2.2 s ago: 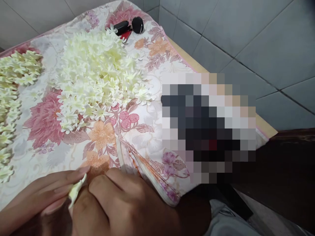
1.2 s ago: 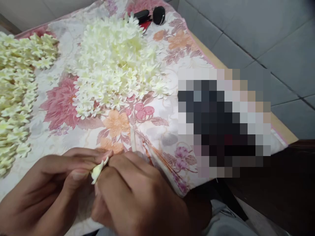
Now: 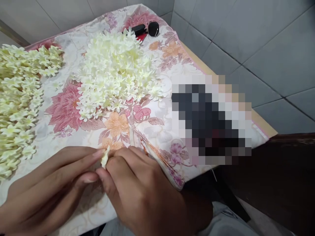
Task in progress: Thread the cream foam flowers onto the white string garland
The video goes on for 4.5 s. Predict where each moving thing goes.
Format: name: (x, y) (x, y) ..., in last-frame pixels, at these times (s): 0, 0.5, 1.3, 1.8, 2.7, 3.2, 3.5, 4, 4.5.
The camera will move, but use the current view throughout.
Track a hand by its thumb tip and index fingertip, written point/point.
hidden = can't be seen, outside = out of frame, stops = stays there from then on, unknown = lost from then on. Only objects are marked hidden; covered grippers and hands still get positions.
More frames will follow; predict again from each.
cream foam flower: (105, 157) (107, 167) (98, 170) (96, 176) (98, 175) (101, 169) (105, 164) (97, 167) (109, 162)
left hand: (90, 182)/(98, 157) (105, 173)/(105, 164) (97, 185)/(99, 175) (97, 190)/(92, 182) (97, 193)/(90, 182) (94, 178)/(92, 176) (99, 184)/(97, 182) unknown
right hand: (98, 169)/(103, 176) (94, 181)/(102, 195) (94, 180)/(103, 196) (92, 183)/(106, 202) (97, 181)/(110, 199) (100, 177)/(110, 194) (101, 176)/(106, 195) (85, 184)/(103, 194) (99, 176)/(115, 190)

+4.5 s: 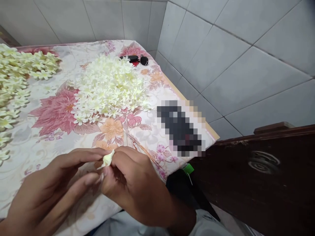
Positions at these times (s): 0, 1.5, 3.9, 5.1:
cream foam flower: (108, 159) (112, 160) (100, 157) (103, 166)
left hand: (92, 170)/(98, 156) (89, 148)/(83, 151) unknown
right hand: (100, 169)/(115, 180) (106, 169)/(116, 187) (100, 167)/(108, 183) (105, 172)/(114, 192)

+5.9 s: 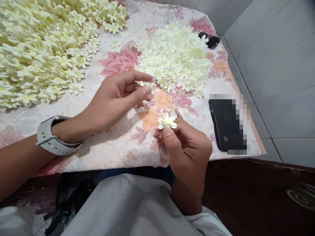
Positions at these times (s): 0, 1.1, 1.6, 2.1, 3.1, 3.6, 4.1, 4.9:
cream foam flower: (167, 122) (170, 120) (174, 115) (173, 122) (170, 122) (168, 124) (168, 125) (168, 127)
right hand: (163, 127)/(162, 143) (165, 130)/(184, 148) (167, 122)/(167, 138) (158, 129)/(160, 142) (161, 129)/(164, 145) (158, 132)/(158, 145) (157, 132)/(156, 144) (156, 134)/(156, 144)

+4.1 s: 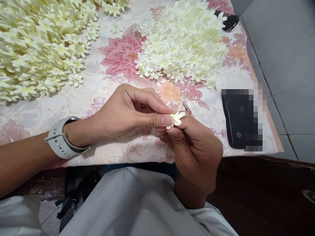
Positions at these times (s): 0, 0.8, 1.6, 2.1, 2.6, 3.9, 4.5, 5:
cream foam flower: (177, 119) (178, 121) (175, 119) (175, 116) (172, 114) (176, 120) (177, 126) (176, 128)
left hand: (179, 126)/(175, 121) (184, 129)/(169, 127) (176, 124)/(170, 122) unknown
right hand: (164, 128)/(162, 140) (163, 130)/(162, 141) (161, 130)/(160, 140) (168, 122)/(170, 139) (175, 125)/(180, 144) unknown

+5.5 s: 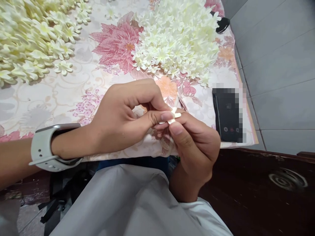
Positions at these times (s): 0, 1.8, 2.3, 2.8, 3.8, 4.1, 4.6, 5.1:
cream foam flower: (174, 115) (174, 115) (177, 112) (176, 113) (178, 107) (173, 109) (175, 112) (182, 104)
small white foam flower: hidden hidden hidden hidden hidden hidden (168, 97) (173, 105)

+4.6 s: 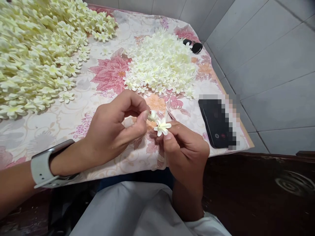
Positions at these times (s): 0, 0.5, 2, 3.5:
cream foam flower: (163, 127) (166, 121) (177, 120) (162, 128)
small white foam flower: (153, 116) (158, 122) (151, 107) hidden
left hand: (147, 115)/(144, 117) (159, 122)/(152, 124) (167, 112)/(157, 105) (164, 136)/(158, 135)
right hand: (163, 132)/(160, 148) (165, 127)/(156, 136) (178, 127)/(163, 133) (156, 135)/(156, 148)

